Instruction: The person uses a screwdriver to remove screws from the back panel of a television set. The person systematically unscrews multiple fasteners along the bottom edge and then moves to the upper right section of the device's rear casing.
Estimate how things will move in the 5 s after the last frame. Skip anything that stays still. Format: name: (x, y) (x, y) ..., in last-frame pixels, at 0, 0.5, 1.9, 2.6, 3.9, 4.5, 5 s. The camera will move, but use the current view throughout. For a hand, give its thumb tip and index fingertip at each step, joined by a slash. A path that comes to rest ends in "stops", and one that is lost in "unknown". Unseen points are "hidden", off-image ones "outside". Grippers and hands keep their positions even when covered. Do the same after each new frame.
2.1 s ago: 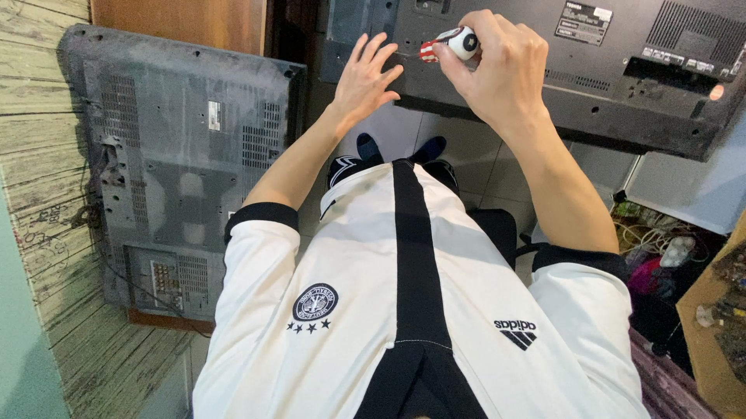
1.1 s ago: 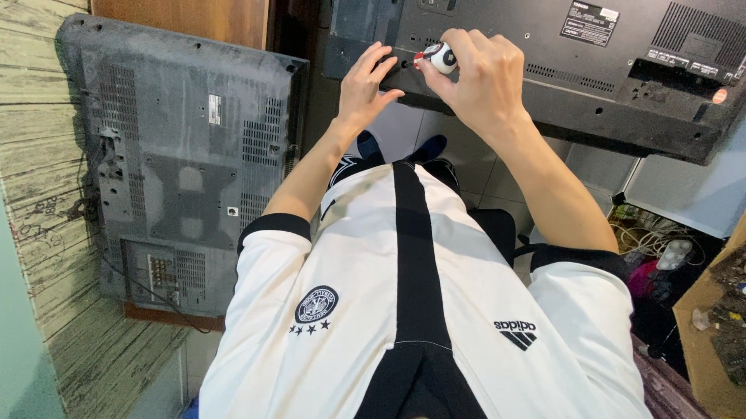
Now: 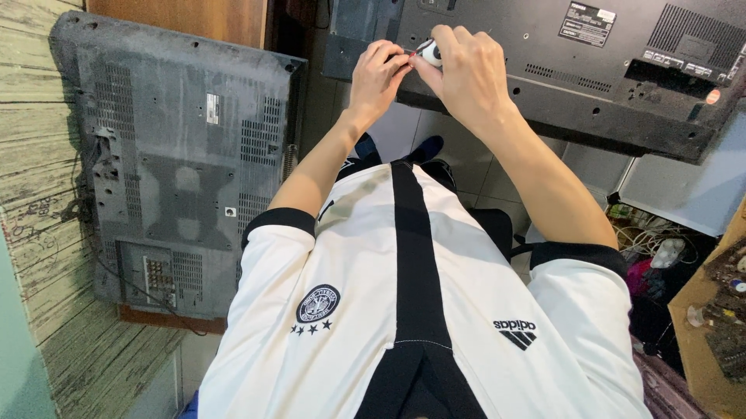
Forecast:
left hand: (409, 67)/(406, 62) (403, 65)/(402, 59) (418, 68)/(419, 44) (408, 61)/(416, 48) (422, 54)/(412, 50) (430, 67)/(428, 40) (413, 62)/(415, 51)
right hand: (414, 58)/(439, 44) (408, 71)/(424, 55) (439, 63)/(426, 49) (417, 60)/(416, 39) (415, 52)/(421, 36) (431, 61)/(406, 46) (421, 58)/(426, 43)

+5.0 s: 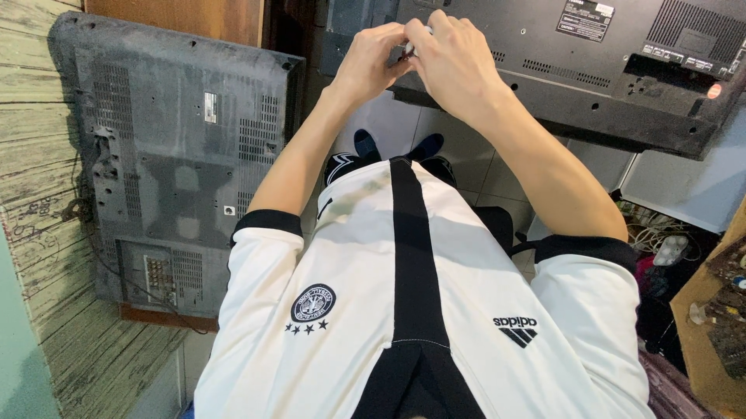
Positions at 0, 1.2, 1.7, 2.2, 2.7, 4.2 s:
stars-and-stripes handled screwdriver: (410, 49) (412, 47) (427, 47) (526, 55) (646, 96) (582, 98)
left hand: (409, 60)/(411, 49) (401, 66)/(407, 47) (390, 71)/(388, 59) (413, 92)/(413, 47) (446, 95)/(444, 52) (491, 110)/(503, 72)
right hand: (417, 56)/(421, 42) (399, 65)/(423, 35) (422, 47)/(441, 30) (546, 50)/(558, 43) (679, 95)/(682, 98) (580, 94)/(598, 89)

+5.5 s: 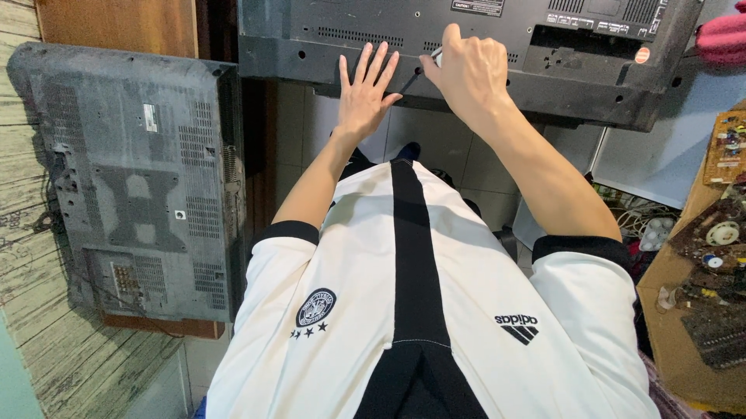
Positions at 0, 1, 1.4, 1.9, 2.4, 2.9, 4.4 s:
stars-and-stripes handled screwdriver: (438, 58) (429, 62) (428, 63) (420, 67) (420, 63) (423, 64) (423, 54)
left hand: (400, 95)/(396, 54) (403, 94)/(395, 54) (401, 94)/(395, 54) (437, 76)/(431, 65) (423, 74)/(441, 44) (413, 74)/(429, 64) (424, 71)/(422, 58)
right hand: (423, 56)/(457, 56) (425, 70)/(439, 49) (418, 72)/(429, 55) (432, 77)/(427, 60) (421, 70)/(427, 54) (417, 68)/(437, 57) (411, 55)/(442, 46)

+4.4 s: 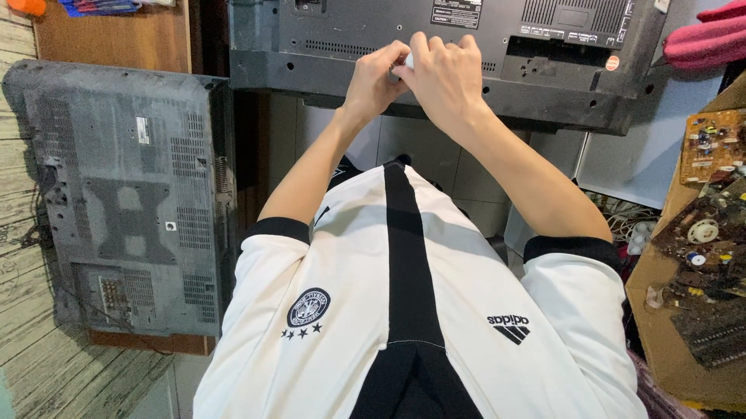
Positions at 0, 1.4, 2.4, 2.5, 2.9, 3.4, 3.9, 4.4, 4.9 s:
left hand: (408, 79)/(405, 66) (397, 82)/(417, 65) (406, 78)/(421, 51) (411, 76)/(419, 49) (409, 78)/(422, 24) (409, 72)/(422, 46) (409, 74)/(424, 48) (405, 75)/(424, 45) (410, 80)/(410, 58)
right hand: (395, 64)/(423, 55) (401, 81)/(410, 57) (427, 73)/(414, 53) (426, 72)/(410, 47) (422, 76)/(411, 48) (411, 64)/(418, 49) (429, 74)/(412, 56) (435, 72)/(418, 51) (401, 62)/(426, 54)

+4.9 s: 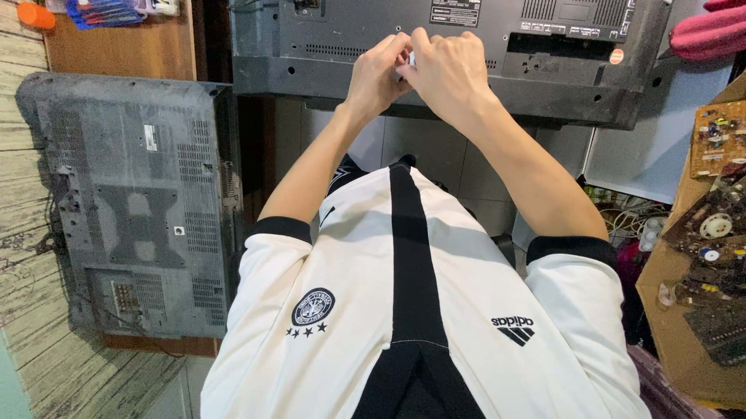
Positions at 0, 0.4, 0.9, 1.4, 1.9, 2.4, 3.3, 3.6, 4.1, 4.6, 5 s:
stars-and-stripes handled screwdriver: (409, 58) (418, 60) (411, 57) (408, 59) (409, 65) (407, 72) (411, 61) (406, 67) (404, 70) (398, 71) (408, 72)
left hand: (410, 79)/(410, 58) (418, 76)/(409, 64) (412, 75)/(411, 56) (403, 80)/(415, 56) (410, 79)/(413, 67) (399, 86)/(407, 73) (411, 78)/(420, 53) (406, 80)/(405, 68) (404, 79)/(403, 71) (400, 78)/(395, 67) (382, 81)/(382, 46)
right hand: (400, 62)/(426, 53) (399, 66)/(435, 47) (394, 68)/(436, 48) (397, 71)/(423, 45) (393, 77)/(424, 55) (394, 87)/(421, 63) (434, 76)/(414, 63) (408, 73)/(420, 60) (403, 78)/(418, 62) (399, 80)/(405, 60) (408, 81)/(410, 56)

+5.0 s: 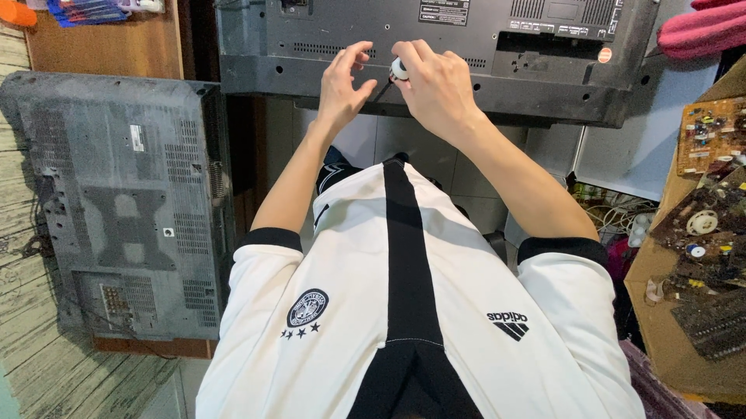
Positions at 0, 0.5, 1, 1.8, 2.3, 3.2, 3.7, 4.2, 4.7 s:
stars-and-stripes handled screwdriver: (397, 71) (406, 68) (422, 56) (528, 68) (569, 111) (553, 108) (540, 99) (519, 87) (506, 81)
left hand: (372, 80)/(371, 45) (365, 80)/(365, 61) (361, 81)/(364, 68) (393, 99)/(394, 84) (450, 123)/(464, 93) (448, 119)/(473, 88) (436, 105)/(463, 89) (430, 119)/(462, 89) (426, 124)/(465, 86)
right hand: (397, 80)/(399, 55) (403, 76)/(409, 53) (416, 66)/(430, 38) (542, 63)/(558, 48) (589, 112)/(606, 106) (574, 113)/(587, 112) (549, 103)/(568, 96) (510, 90)/(533, 77) (494, 79)/(524, 79)

